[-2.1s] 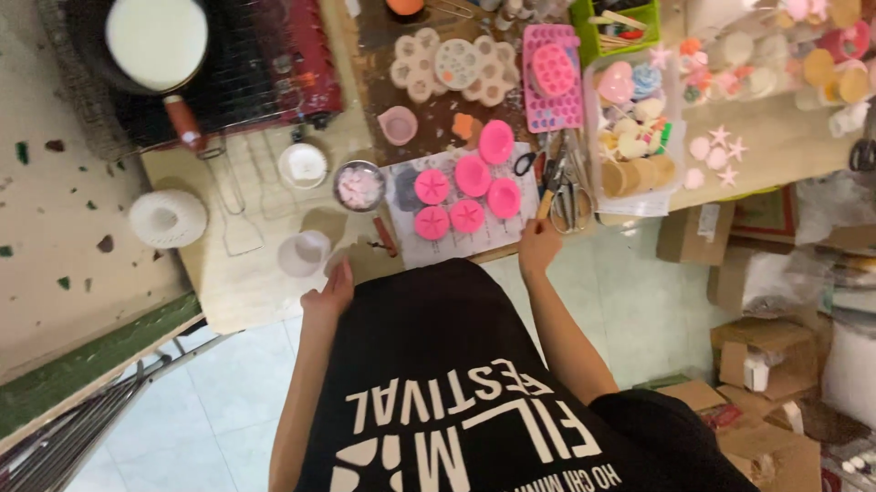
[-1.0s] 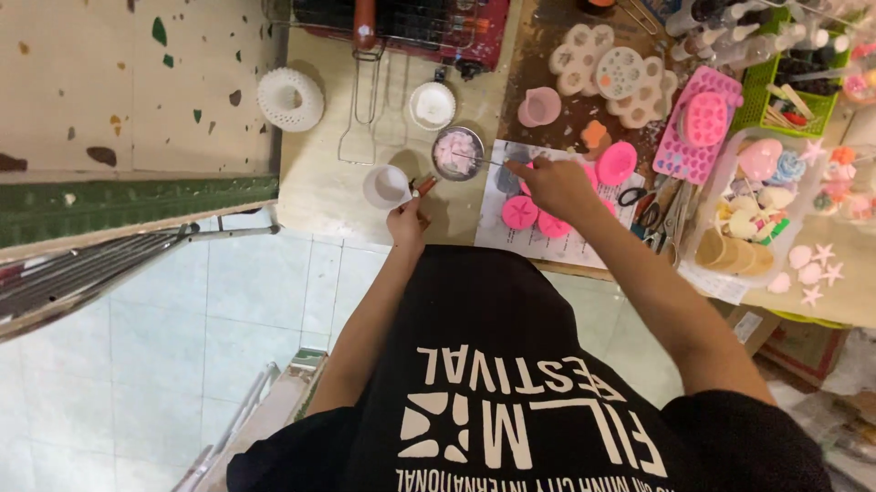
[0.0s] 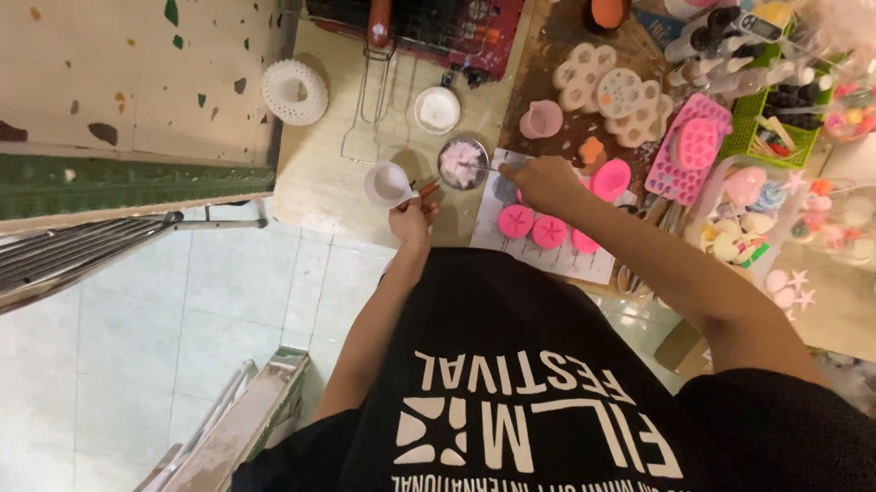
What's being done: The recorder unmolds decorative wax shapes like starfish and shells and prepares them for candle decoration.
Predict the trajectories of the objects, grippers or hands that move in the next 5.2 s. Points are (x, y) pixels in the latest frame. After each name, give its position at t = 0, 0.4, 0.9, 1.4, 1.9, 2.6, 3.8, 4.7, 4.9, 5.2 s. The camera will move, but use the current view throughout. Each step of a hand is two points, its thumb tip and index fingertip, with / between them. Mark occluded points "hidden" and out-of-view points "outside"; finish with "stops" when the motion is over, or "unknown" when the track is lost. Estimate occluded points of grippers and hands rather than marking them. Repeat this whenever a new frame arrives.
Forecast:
small metal pot with wooden handle: (463, 163) (466, 158) (465, 158) (466, 163) (486, 160) (546, 174) stops
small knife with wooden handle: (490, 168) (495, 170) (491, 166) (490, 174) (568, 217) (678, 271) stops
cream wax starfish: hidden hidden hidden hidden hidden hidden (743, 239) outside outside (837, 115)
left hand: (417, 191)/(414, 191) (418, 187)/(418, 186) (418, 186)/(412, 188) (421, 191)/(414, 191) (429, 205)/(431, 205) (411, 257)/(399, 247) (379, 283)/(382, 299) (410, 248)/(411, 262) (424, 250)/(423, 242) (440, 256)/(425, 252)
right hand: (523, 184)/(504, 167) (543, 179)/(515, 168) (523, 178)/(516, 174) (513, 182)/(513, 180) (563, 244)/(566, 215) (703, 264)/(714, 266) (749, 238)/(768, 236) outside outside (839, 148)/(852, 137)

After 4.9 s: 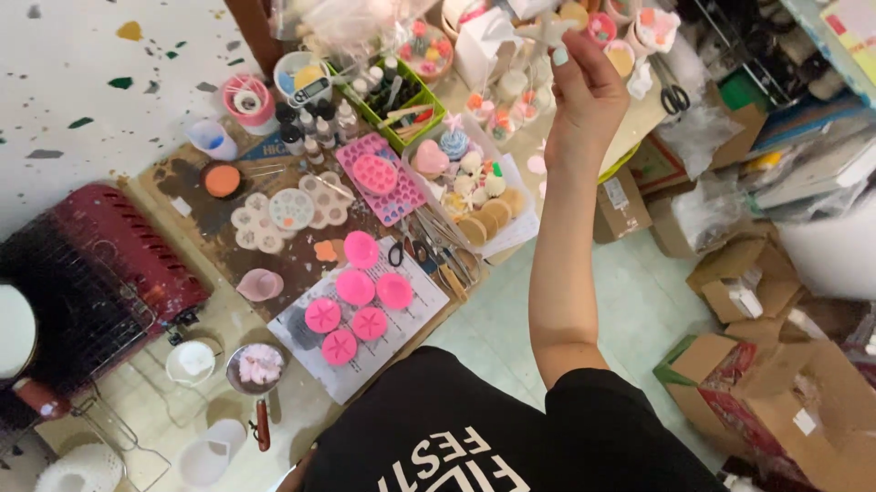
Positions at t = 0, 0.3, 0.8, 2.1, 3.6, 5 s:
cream wax starfish: (545, 33) (361, 130) (305, 314) (240, 390) (458, 223) (421, 232)
white wax starfish: hidden hidden hidden hidden (466, 196) (413, 198)
left hand: (311, 438)/(314, 425) (329, 425)/(326, 428) (334, 454)/(340, 476) (250, 401)/(225, 397) (425, 204)/(460, 176) (369, 228)/(401, 176)
right hand: (561, 56)/(571, 37) (386, 143)/(387, 128) (314, 309)/(307, 301) (460, 193)/(471, 175) (492, 209)/(488, 197) (496, 150)/(491, 143)

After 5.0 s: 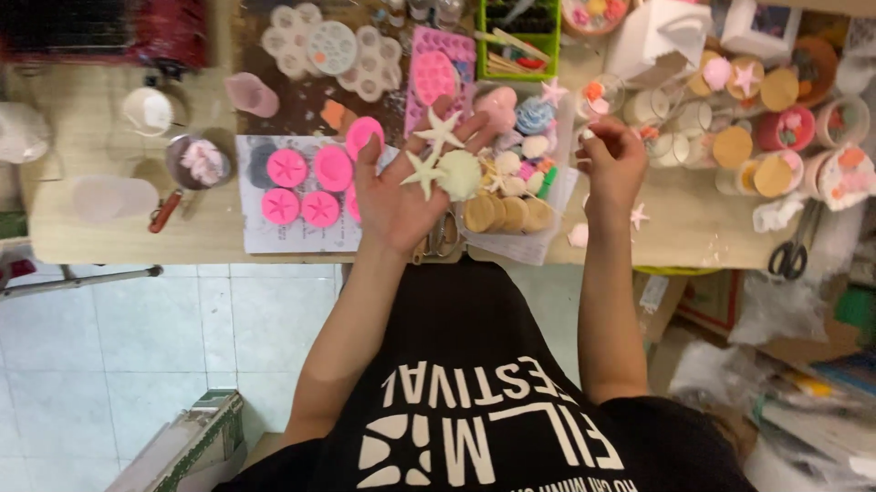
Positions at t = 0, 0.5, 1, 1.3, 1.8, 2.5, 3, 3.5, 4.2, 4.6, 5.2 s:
cream wax starfish: (424, 174) (443, 197) (472, 211) (483, 221) (500, 236) (396, 227) (398, 230) (449, 221) (472, 224) (395, 213) (398, 219)
white wax starfish: (441, 131) (469, 155) (502, 176) (516, 188) (538, 209) (415, 197) (420, 200) (482, 192) (505, 198) (417, 181) (419, 189)
cream wax shell: (460, 174) (479, 203) (501, 224) (534, 263) (524, 255) (422, 236) (425, 240) (479, 237) (498, 245) (426, 228) (426, 233)
cream wax shell: hidden hidden (569, 145) (484, 239) (460, 232) (363, 237) (365, 239) (414, 224) (435, 224) (361, 223) (364, 229)
white wax shell: (535, 146) (535, 146) (535, 146) (535, 146) (535, 146) (535, 146) (534, 140) (538, 185) (535, 217) (451, 191) (451, 198)
left hand: (371, 131)/(447, 99) (390, 144)/(481, 126) (438, 150)/(517, 152) (490, 178)/(522, 202) (469, 157)/(559, 192) (346, 177)/(424, 177) (355, 180)/(429, 181) (416, 156)/(496, 174) (438, 156)/(524, 178) (341, 162)/(428, 159) (348, 172)/(429, 168)
right hand: (583, 141)/(584, 130) (547, 193)/(539, 175) (584, 152)/(589, 142) (491, 247)/(481, 219) (616, 143)/(604, 114) (523, 155)/(542, 126) (526, 157)/(541, 123) (551, 209)/(585, 141) (565, 243)/(572, 163) (533, 183)/(533, 168) (516, 191)/(514, 181)

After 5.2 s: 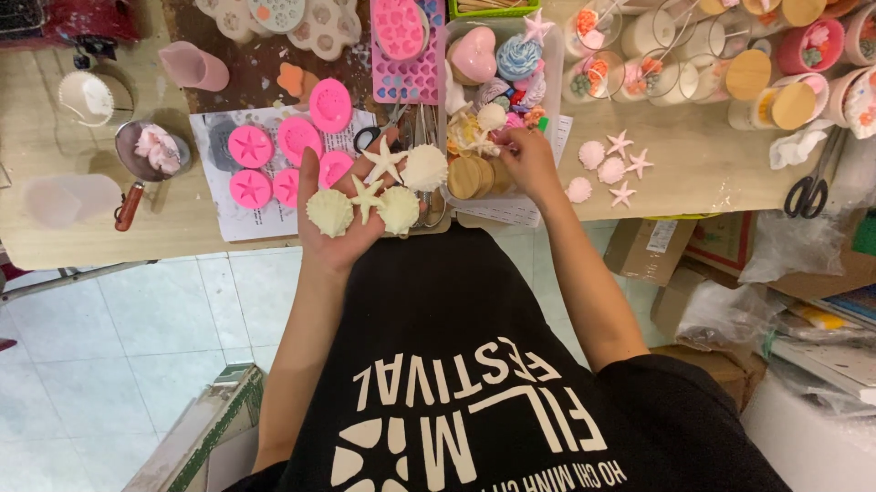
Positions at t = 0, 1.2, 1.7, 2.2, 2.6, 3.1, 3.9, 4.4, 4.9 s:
cream wax starfish: (365, 197) (369, 206) (359, 209) (360, 207) (360, 203) (373, 192) (393, 186) (435, 163) (440, 156)
white wax starfish: (385, 161) (386, 171) (376, 174) (377, 173) (375, 169) (393, 160) (413, 152) (465, 126) (478, 116)
cream wax shell: (398, 209) (400, 216) (391, 217) (391, 216) (389, 212) (404, 203) (423, 202) (466, 183) (474, 177)
cream wax shell: (328, 212) (334, 219) (327, 222) (325, 221) (324, 217) (339, 204) (356, 197) (391, 170) (396, 161)
white wax shell: (424, 167) (421, 176) (410, 176) (412, 176) (414, 171) (433, 165) (468, 166) (500, 162) (494, 177)
white wax starfish: (485, 142) hidden (522, 107) (545, 112) (563, 116) (587, 121) (559, 91) (542, 136) (528, 138)
white wax starfish: hidden hidden hidden hidden hidden (581, 152) (568, 135) (556, 177) (544, 181)
left hand: (303, 150)/(393, 137) (312, 158)/(394, 146) (301, 164)/(383, 151) (301, 162)/(384, 150) (301, 157)/(382, 146) (319, 143)/(400, 137) (332, 130)/(426, 128) (377, 90)/(482, 100) (381, 71)/(499, 87)
right hand: (501, 150)/(499, 139) (478, 158)/(480, 148) (536, 108)/(529, 100) (465, 98)/(475, 96) (460, 106)/(462, 109) (602, 133)/(599, 113) (638, 114)/(575, 87) (628, 155)/(557, 126) (618, 154)/(541, 129)

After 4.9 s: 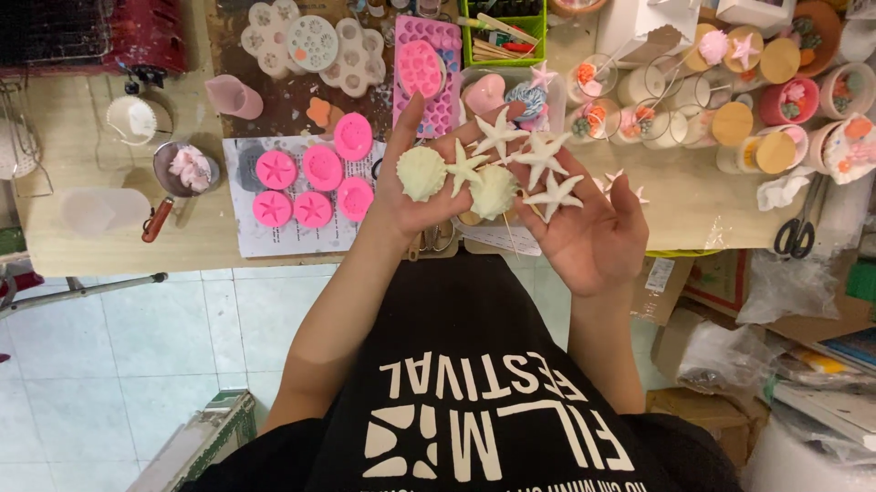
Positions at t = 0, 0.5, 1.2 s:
cream wax starfish: (463, 169) (484, 181) (611, 231)
white wax starfish: (498, 135) (521, 155) (651, 226)
cream wax shell: (493, 190) (509, 205) (621, 260)
cream wax shell: (422, 172) (442, 179) (580, 214)
white wax shell: (526, 167) (555, 181) (671, 258)
white wax starfish: (542, 157) (595, 148) (696, 243)
white wax starfish: (556, 197) (599, 185) (685, 277)
left hand: (415, 92)/(518, 111) (454, 104)/(541, 136) (619, 160)/(677, 222)
right hand: (625, 174)/(554, 150) (652, 178)/(610, 145) (732, 292)/(706, 249)

